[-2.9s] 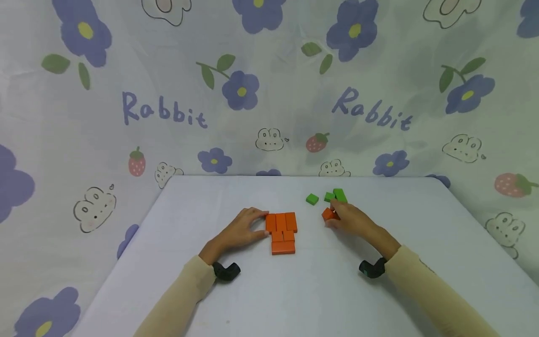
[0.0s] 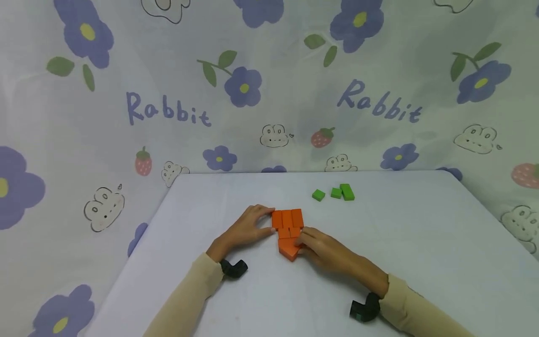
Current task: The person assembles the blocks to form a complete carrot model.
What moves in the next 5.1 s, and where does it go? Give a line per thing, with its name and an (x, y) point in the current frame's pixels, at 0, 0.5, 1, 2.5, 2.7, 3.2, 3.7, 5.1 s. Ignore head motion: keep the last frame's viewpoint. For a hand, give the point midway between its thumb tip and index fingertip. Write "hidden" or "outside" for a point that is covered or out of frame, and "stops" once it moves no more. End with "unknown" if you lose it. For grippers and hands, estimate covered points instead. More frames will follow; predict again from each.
long green rectangular block: (347, 192) (347, 192) (347, 192) (347, 191) (347, 191) (347, 190) (343, 181) (285, 205)
right hand: (293, 254) (294, 254) (293, 254) (347, 195) (346, 196) (349, 196) (344, 184) (285, 207)

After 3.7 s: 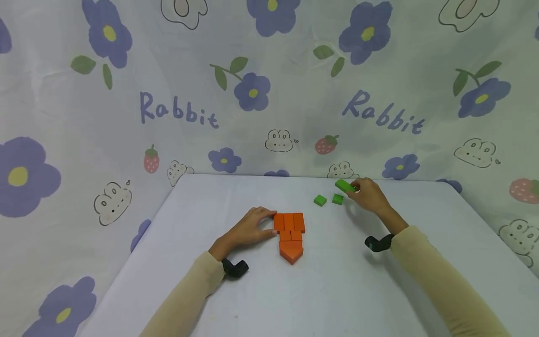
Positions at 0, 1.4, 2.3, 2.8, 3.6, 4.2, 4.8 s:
long green rectangular block: (345, 187) (288, 208) stops
right hand: (346, 190) (287, 210) (285, 211) (285, 211) (289, 209) (331, 188) (334, 201)

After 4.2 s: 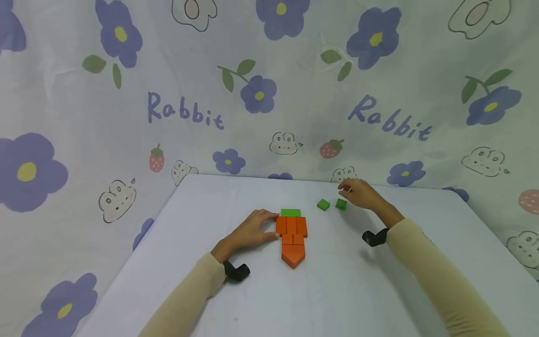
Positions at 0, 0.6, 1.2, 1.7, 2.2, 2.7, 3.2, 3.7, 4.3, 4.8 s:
small green square block: (341, 203) (342, 204) (343, 205) (344, 204) (337, 195) (316, 196) (305, 201) (302, 207) stops
right hand: (335, 193) (338, 206) (342, 207) (344, 205) (335, 198) (314, 199) (301, 203) (300, 210) stops

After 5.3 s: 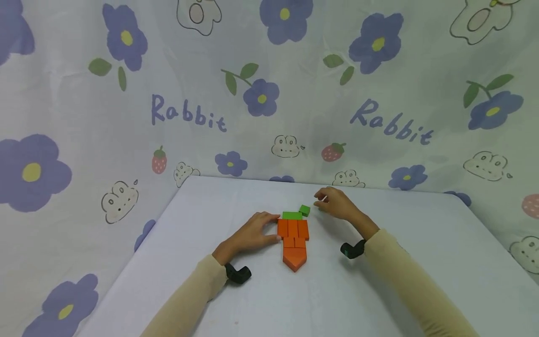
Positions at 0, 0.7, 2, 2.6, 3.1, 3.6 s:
small green square block: hidden (325, 207) (303, 197) (281, 207) stops
right hand: (311, 203) (323, 207) (301, 199) (278, 208) stops

